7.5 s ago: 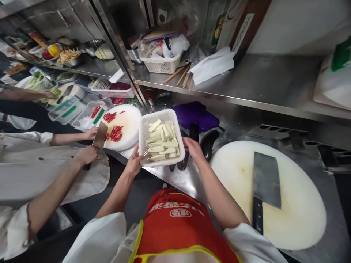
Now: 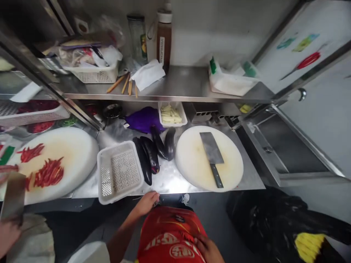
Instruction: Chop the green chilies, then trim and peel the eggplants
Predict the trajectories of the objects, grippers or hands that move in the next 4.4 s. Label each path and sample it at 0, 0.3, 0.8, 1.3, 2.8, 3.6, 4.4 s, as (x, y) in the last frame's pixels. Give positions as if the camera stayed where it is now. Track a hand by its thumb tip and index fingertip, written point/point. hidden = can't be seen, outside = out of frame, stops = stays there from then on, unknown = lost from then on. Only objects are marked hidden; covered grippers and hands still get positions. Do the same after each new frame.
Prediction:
cleaver with black handle: (212, 154) (212, 154) (212, 154) (219, 141) (217, 178) (215, 133) (234, 169)
left hand: (161, 191)/(159, 200) (170, 177)/(168, 174) (219, 179)/(214, 177) (224, 161)/(220, 163) (229, 200)/(219, 200) (205, 254)/(196, 251) (208, 181)/(200, 179)

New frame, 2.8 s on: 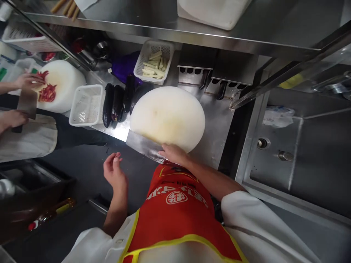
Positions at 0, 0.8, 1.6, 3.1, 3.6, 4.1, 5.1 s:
cleaver with black handle: (146, 147) (178, 108) (173, 148) (320, 159) (329, 141) (327, 130) outside
left hand: (116, 158)/(114, 155) (83, 175)/(85, 173) (114, 140)/(115, 137) outside outside unknown
right hand: (159, 149)/(163, 148) (179, 120)/(184, 124) (184, 159)/(189, 161) (313, 165)/(310, 171) (324, 150)/(316, 155) (322, 143)/(317, 147) (346, 135)/(346, 133)

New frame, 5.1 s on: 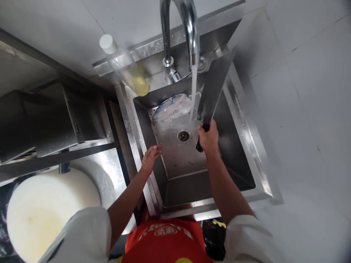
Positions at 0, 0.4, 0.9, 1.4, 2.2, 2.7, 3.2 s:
cleaver with black handle: (213, 94) (189, 129) (190, 122) (181, 115) (187, 132) (194, 132) (195, 136)
left hand: (155, 146)/(159, 147) (155, 148)/(158, 149) (154, 151)/(158, 151) (154, 153)/(158, 152) (156, 151)/(160, 153) (189, 97)/(191, 101) unknown
right hand: (198, 128)/(200, 122) (184, 158)/(186, 144) (185, 154)/(183, 140) (183, 150)/(180, 135) (192, 162)/(187, 149) (194, 167)/(190, 153) (193, 170)/(190, 156)

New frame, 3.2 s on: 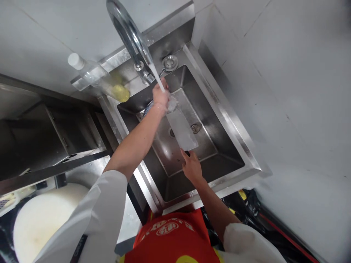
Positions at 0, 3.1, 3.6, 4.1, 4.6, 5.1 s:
cleaver with black handle: (182, 129) (58, 245) (55, 255) (54, 255) outside outside
thick curved dark eggplant: hidden outside (24, 226) outside outside (37, 259)
right hand: (186, 162)/(181, 149) outside/(82, 236) outside/(73, 262) outside outside outside

